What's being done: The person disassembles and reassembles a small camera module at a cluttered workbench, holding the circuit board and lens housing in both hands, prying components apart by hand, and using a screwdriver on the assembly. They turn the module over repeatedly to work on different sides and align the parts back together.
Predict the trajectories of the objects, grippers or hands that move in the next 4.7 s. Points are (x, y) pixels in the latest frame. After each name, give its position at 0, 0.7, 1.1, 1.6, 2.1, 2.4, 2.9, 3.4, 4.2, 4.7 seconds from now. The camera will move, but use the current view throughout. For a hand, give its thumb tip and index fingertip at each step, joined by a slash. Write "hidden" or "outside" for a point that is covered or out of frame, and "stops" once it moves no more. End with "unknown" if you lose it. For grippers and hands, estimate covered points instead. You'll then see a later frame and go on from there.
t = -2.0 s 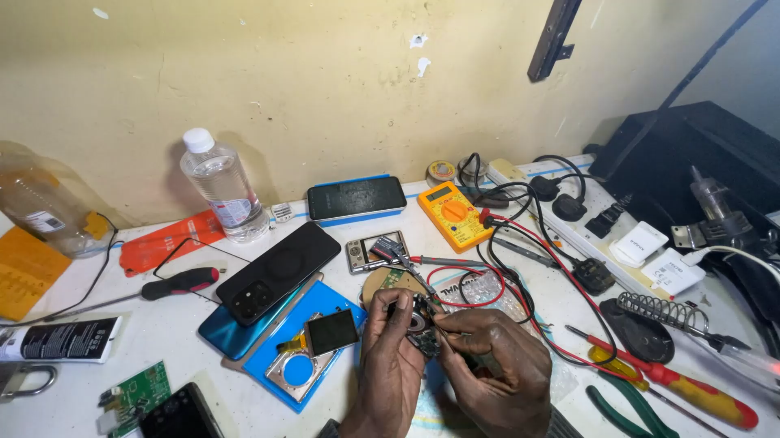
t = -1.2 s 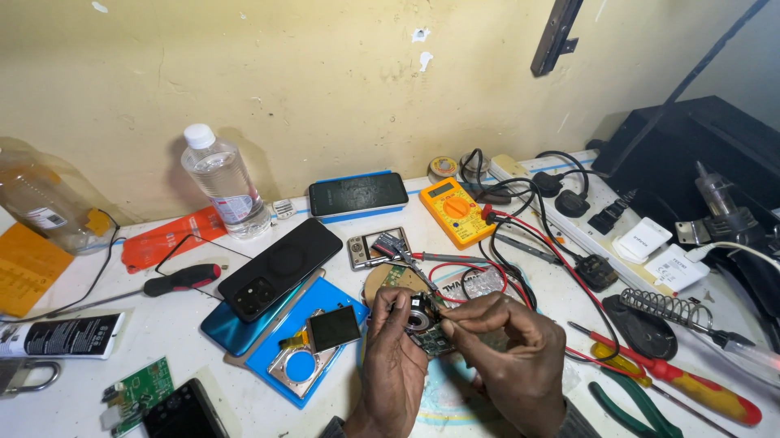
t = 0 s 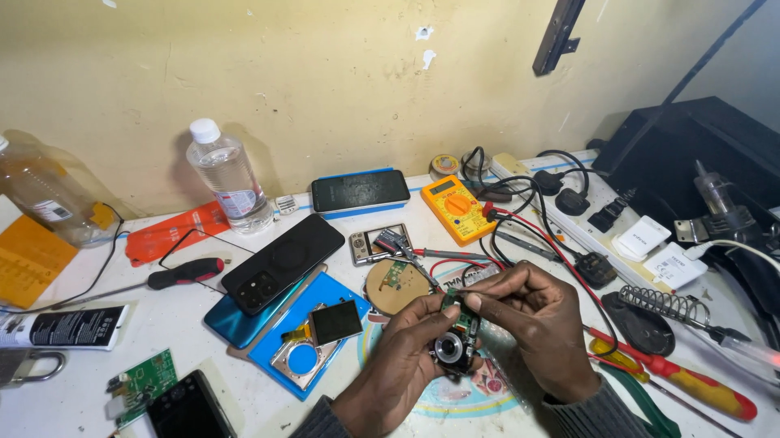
camera chassis with green circuit board: (459, 314) (392, 278) (398, 283) (400, 286) (388, 274) (372, 287) (410, 277) (417, 274) (415, 278) (409, 282)
camera lens assembly: (450, 348) (422, 314) (427, 320) (426, 322) (419, 313) (413, 307) (446, 297) (453, 295) (444, 305) (441, 302)
thin metal tweezers: (475, 296) (458, 324) (464, 338) (468, 347) (460, 334) (447, 323) (466, 309) (468, 307) (460, 314) (451, 323)
left hand: (456, 303)/(466, 303) (422, 278)/(417, 274) (411, 296)/(415, 266) (412, 298)/(423, 264) (416, 272)/(411, 272) (402, 267)/(380, 266) (430, 298)/(415, 242) (438, 289)/(420, 239) (440, 286)/(424, 251) (436, 284)/(418, 265)
right hand: (469, 302)/(484, 299) (455, 323)/(472, 336) (453, 338)/(475, 346) (452, 343)/(476, 354) (450, 330)/(470, 344) (448, 333)/(468, 336) (467, 318)/(492, 322) (470, 318)/(490, 324) (462, 324)/(485, 329) (458, 334)/(467, 345)

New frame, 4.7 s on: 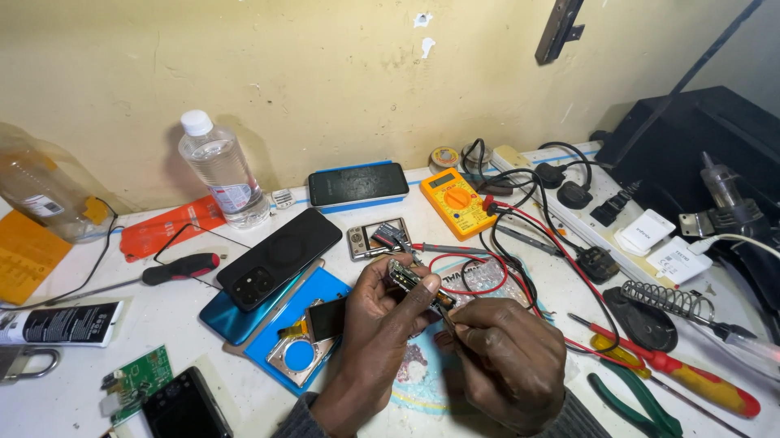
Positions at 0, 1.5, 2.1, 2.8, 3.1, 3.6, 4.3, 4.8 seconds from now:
camera chassis with green circuit board: (406, 277) (421, 275) (407, 275) (416, 283) (415, 280) (406, 278) (419, 275) (418, 287)
camera lens assembly: (439, 298) (454, 288) (444, 292) (454, 298) (452, 299) (441, 308) (456, 296) (462, 296)
thin metal tweezers: (448, 320) (460, 316) (470, 295) hidden hidden hidden hidden hidden
left hand: (433, 280)/(416, 260) (446, 301)/(419, 250) (423, 291)/(414, 246) (435, 308)/(427, 246) (434, 299)/(423, 235) (422, 287)/(423, 257) (438, 311)/(422, 235) (447, 319)/(421, 264)
right hand: (456, 331)/(464, 342) (456, 319)/(473, 338) (487, 292)/(492, 264) (454, 319)/(449, 280) (451, 322)/(452, 274) (442, 318)/(463, 293) (448, 316)/(465, 273) (459, 317)/(462, 270)

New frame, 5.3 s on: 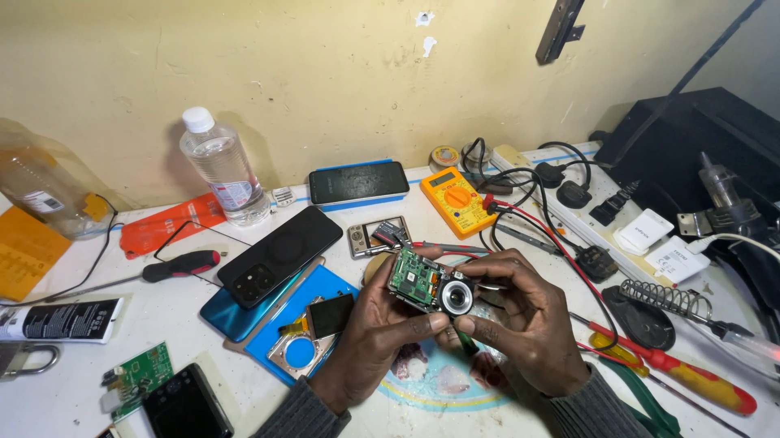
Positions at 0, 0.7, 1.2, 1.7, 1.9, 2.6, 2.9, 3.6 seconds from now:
camera chassis with green circuit board: (416, 280) (424, 284) (432, 296) (437, 291) (440, 293) (449, 295) (430, 290) (407, 270)
camera lens assembly: (456, 297) (448, 321) (430, 329) (433, 332) (437, 335) (443, 340) (432, 331) (443, 301)
left hand: (444, 314)/(441, 250) (433, 314)/(430, 259) (453, 331)/(439, 253) (459, 339)/(415, 243) (456, 341)/(418, 243) (454, 351)/(433, 251) (457, 337)/(413, 242) (449, 321)/(387, 233)
right hand: (461, 323)/(465, 272) (482, 286)/(489, 263) (453, 307)/(450, 284) (454, 309)/(439, 307) (442, 317)/(444, 312) (445, 320)/(450, 325) (449, 310)/(448, 308) (438, 314)/(447, 273)

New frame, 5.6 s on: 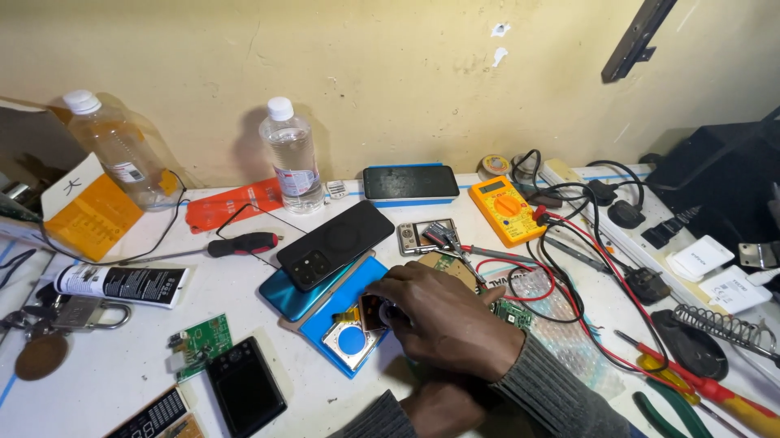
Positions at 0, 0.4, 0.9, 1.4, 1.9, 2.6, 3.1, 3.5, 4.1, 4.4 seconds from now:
camera chassis with green circuit board: (512, 316) (509, 314) (505, 312) hidden hidden (489, 305) (485, 302) (493, 301) stops
camera lens assembly: (388, 313) (393, 312) (390, 317) (448, 306) (426, 334) stops
left hand: (491, 435)/(498, 428) (508, 376)/(516, 315) (495, 375)/(504, 367) (539, 412)/(535, 399) (527, 418)/(516, 414) (506, 322)/(479, 262) (494, 322)/(471, 256) (500, 317)/(480, 259) (503, 321)/(488, 262) (500, 321)/(485, 272)
right hand: (392, 316)/(364, 300) (469, 282)/(441, 248) (406, 335)/(385, 303) (448, 336)/(424, 295) (433, 341)/(423, 320) (520, 298)/(512, 284) (526, 318)/(508, 305) (535, 294)/(529, 280) (510, 312)/(514, 307) (518, 306)/(521, 300)

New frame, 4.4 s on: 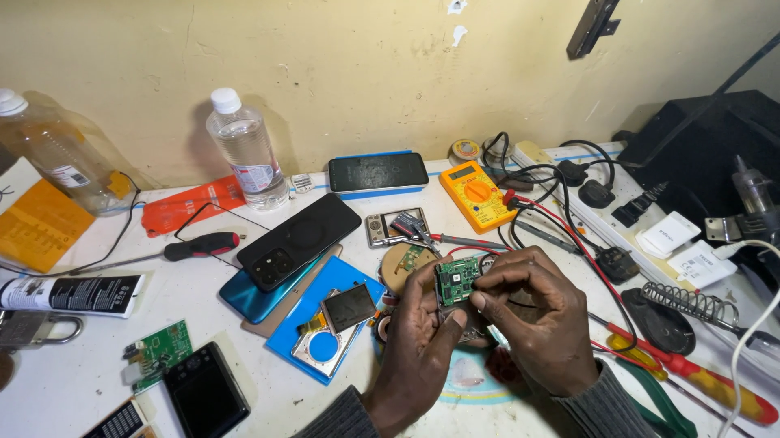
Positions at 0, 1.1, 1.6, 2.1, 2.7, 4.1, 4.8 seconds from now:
camera chassis with green circuit board: (457, 287) (467, 287) (455, 282) (441, 272) (432, 276) (439, 288) (439, 290)
green precision screwdriver: (484, 334) (484, 334) (484, 334) (484, 334) (474, 293) (476, 306) (491, 295)
left hand: (459, 310)/(446, 260) (475, 308)/(459, 242) (438, 285)/(439, 239) (447, 286)/(421, 226) (435, 279)/(417, 227) (437, 298)/(444, 240) (459, 302)/(450, 241)
right hand: (476, 294)/(480, 287) (478, 298)/(467, 254) (477, 293)/(479, 242) (488, 299)/(490, 297) (471, 305)/(500, 314) (476, 312)/(496, 313) (479, 294)/(478, 284)

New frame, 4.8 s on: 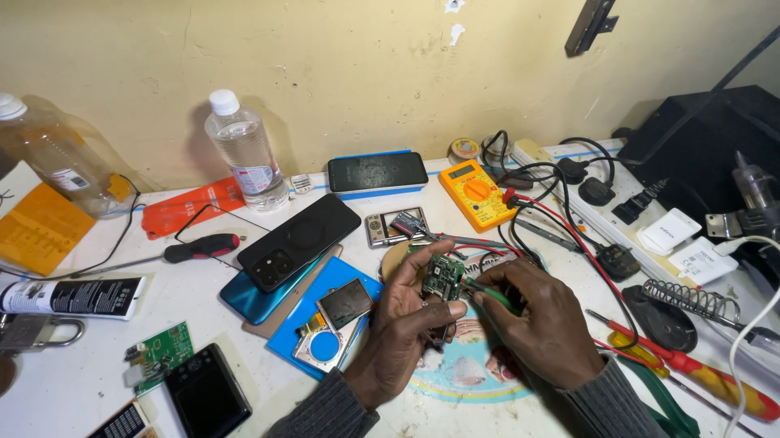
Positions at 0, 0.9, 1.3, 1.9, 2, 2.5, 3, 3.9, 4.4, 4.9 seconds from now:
camera chassis with green circuit board: (441, 290) (428, 278) (424, 275) (428, 276) (429, 271) (438, 270) (440, 270) (424, 268) (435, 267) (438, 270)
green precision screwdriver: (494, 294) (528, 259) (554, 264) (544, 275) (549, 272) (550, 272) (556, 264) (540, 269) stops
left hand: (462, 301)/(452, 240) (423, 273)/(448, 250) (398, 252)/(445, 233) (417, 275)/(438, 234) (426, 275)/(429, 228) (449, 283)/(433, 228) (454, 281)/(433, 226) (430, 275)/(414, 222) (441, 279)/(416, 227) (444, 278)/(423, 227)
right hand: (481, 293)/(480, 283) (525, 263)/(519, 248) (538, 267)/(535, 254) (527, 273)/(518, 264) (535, 267)/(520, 264) (530, 268)/(524, 262) (539, 258)/(532, 257) (527, 261)/(519, 263) stops

